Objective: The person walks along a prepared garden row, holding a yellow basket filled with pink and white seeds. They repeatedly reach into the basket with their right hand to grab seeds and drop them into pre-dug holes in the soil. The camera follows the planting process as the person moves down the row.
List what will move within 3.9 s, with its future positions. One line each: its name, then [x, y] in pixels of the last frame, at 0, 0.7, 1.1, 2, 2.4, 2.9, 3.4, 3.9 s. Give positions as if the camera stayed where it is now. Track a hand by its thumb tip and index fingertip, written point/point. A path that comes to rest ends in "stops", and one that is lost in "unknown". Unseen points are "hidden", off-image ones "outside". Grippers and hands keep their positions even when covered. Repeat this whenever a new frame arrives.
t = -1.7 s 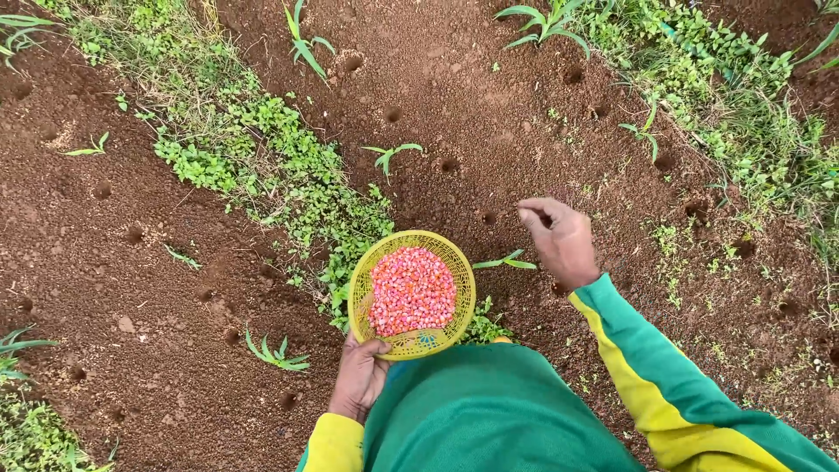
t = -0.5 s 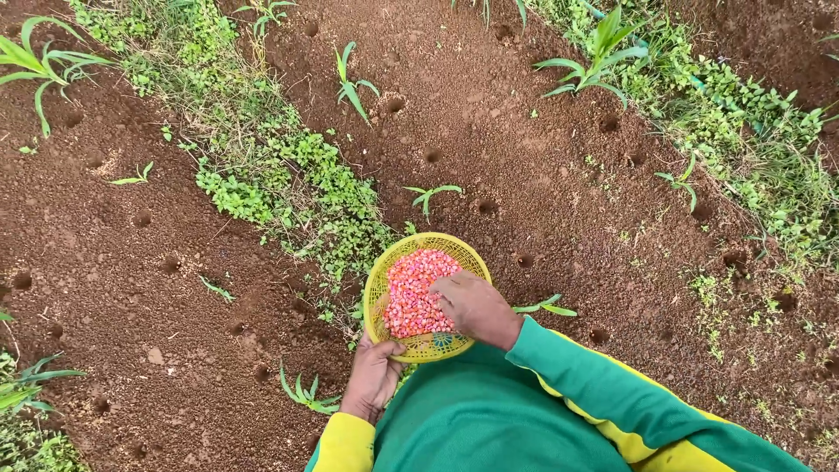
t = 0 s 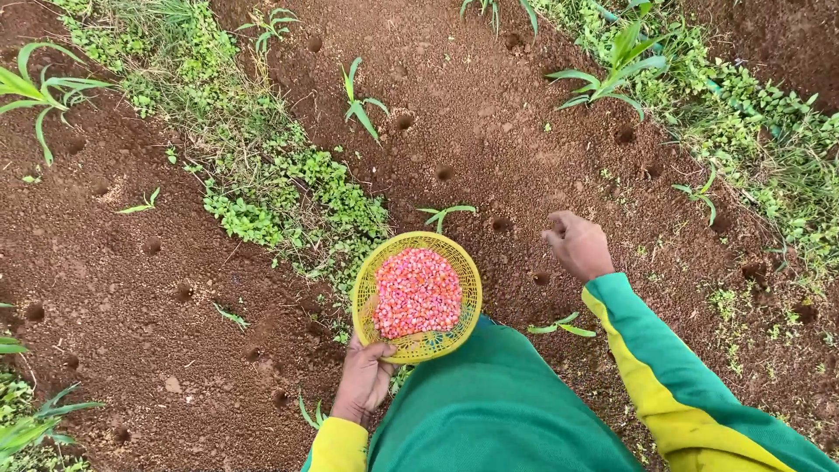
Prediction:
yellow mesh basket of pink and white seeds: [417, 298] [412, 246] [404, 231] [349, 198] [321, 152] [280, 116] [254, 115] [235, 117]
left hand: [395, 348]/[377, 311] [386, 292]/[368, 258] [381, 278]/[365, 247] [328, 240]/[313, 216] [294, 192]/[286, 166] [248, 154]/[245, 128] [220, 151]/[219, 127] [201, 151]/[201, 130]
right hand: [545, 227]/[552, 213] [426, 247]/[429, 249] [405, 232]/[411, 236] [445, 83]/[446, 86] [330, 149]/[337, 154] [298, 114]/[292, 123] [314, 39]/[315, 40] outside

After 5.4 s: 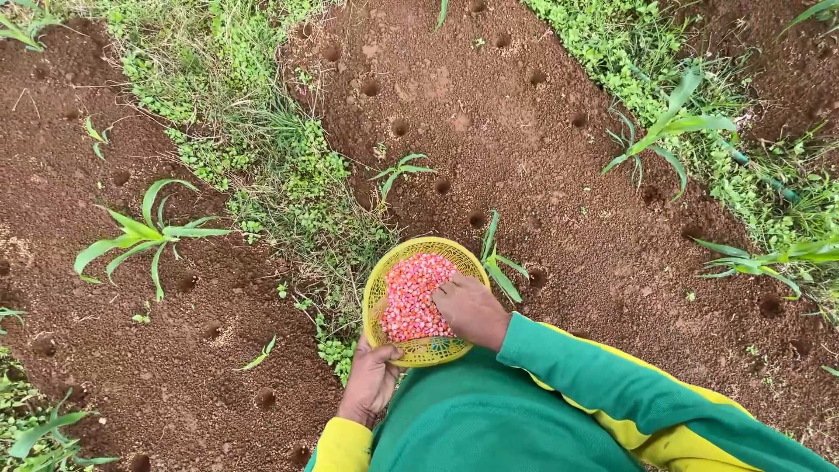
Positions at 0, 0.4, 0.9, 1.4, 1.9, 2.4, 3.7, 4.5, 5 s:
yellow mesh basket of pink and white seeds: [426, 302] [423, 264] [409, 248] [394, 239] [392, 235] [366, 201] [275, 153] [244, 135] [219, 89]
left hand: [400, 352]/[380, 311] [395, 309]/[378, 271] [383, 291]/[363, 257] [370, 286]/[357, 257] [368, 279]/[352, 247] [337, 243]/[328, 213] [242, 190]/[239, 163] [211, 171]/[209, 148] [183, 119]/[181, 101]
right hand: [448, 298]/[447, 310] [447, 261]/[442, 276] [501, 190]/[498, 190] [487, 184]/[484, 175] [403, 232]/[410, 239] [374, 200]/[377, 212] [286, 152]/[287, 156] [318, 67]/[326, 72] [248, 20]/[249, 14]

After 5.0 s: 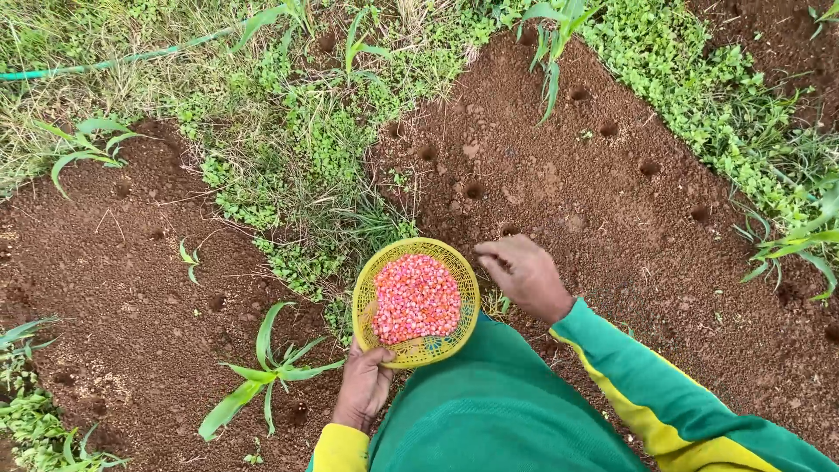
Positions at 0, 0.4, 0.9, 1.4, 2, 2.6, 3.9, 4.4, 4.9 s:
yellow mesh basket of pink and white seeds: [416, 303] [393, 258] [400, 223] [400, 209] [375, 195] [361, 193] [303, 165] [286, 146] [270, 130]
left hand: [393, 355]/[371, 315] [369, 307]/[349, 276] [375, 269]/[361, 237] [376, 253]/[362, 222] [351, 237]/[338, 210] [333, 228]/[326, 207] [273, 197]/[268, 181] [251, 174]/[246, 159] [238, 158]/[236, 143]
right hand: [483, 259]/[478, 248] [415, 256]/[417, 260] [417, 219]/[424, 228] [408, 207]/[419, 215] [491, 118]/[501, 108] [370, 184]/[379, 191] [397, 62]/[403, 58] [292, 137]/[294, 142] [260, 111]/[271, 115]

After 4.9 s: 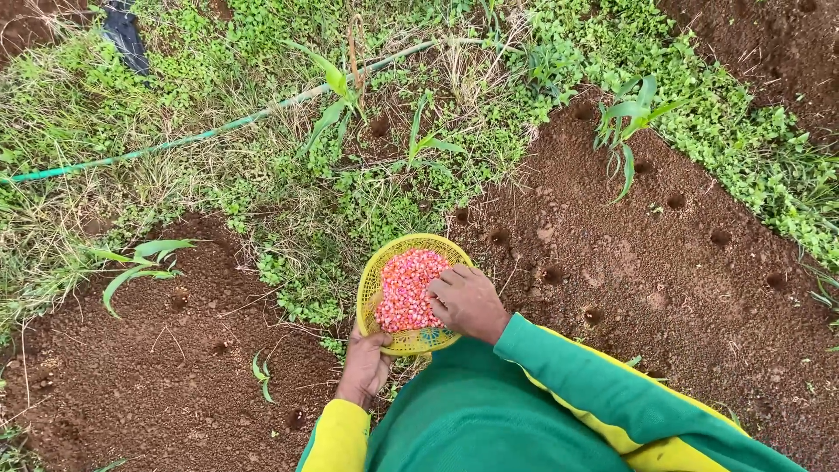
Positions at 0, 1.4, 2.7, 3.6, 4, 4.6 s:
yellow mesh basket of pink and white seeds: [416, 295] [350, 203] [245, 124] [180, 10] outside outside
left hand: [391, 335]/[376, 310] [322, 238]/[313, 218] [211, 153]/[207, 137] [160, 54]/[162, 42] outside outside
right hand: [428, 297]/[436, 297] [355, 199]/[364, 189] [322, 27]/[339, 19] outside outside outside

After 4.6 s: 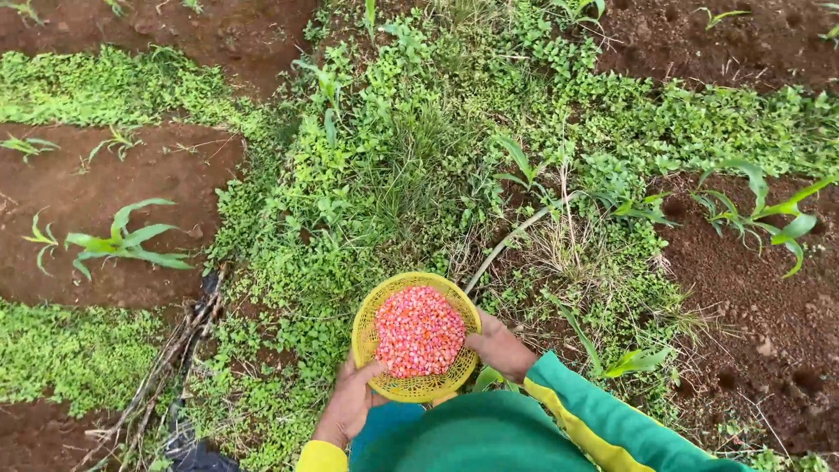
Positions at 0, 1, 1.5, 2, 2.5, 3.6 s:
yellow mesh basket of pink and white seeds: [417, 337] [426, 122] [477, 32] [516, 23] outside outside
left hand: [383, 362]/[377, 338] [369, 135]/[392, 137] [445, 22]/[457, 21] [482, 20]/[495, 18] outside outside
right hand: [464, 346]/[459, 302] [448, 122]/[462, 125] [494, 57]/[512, 54] [535, 30]/[550, 29] outside outside

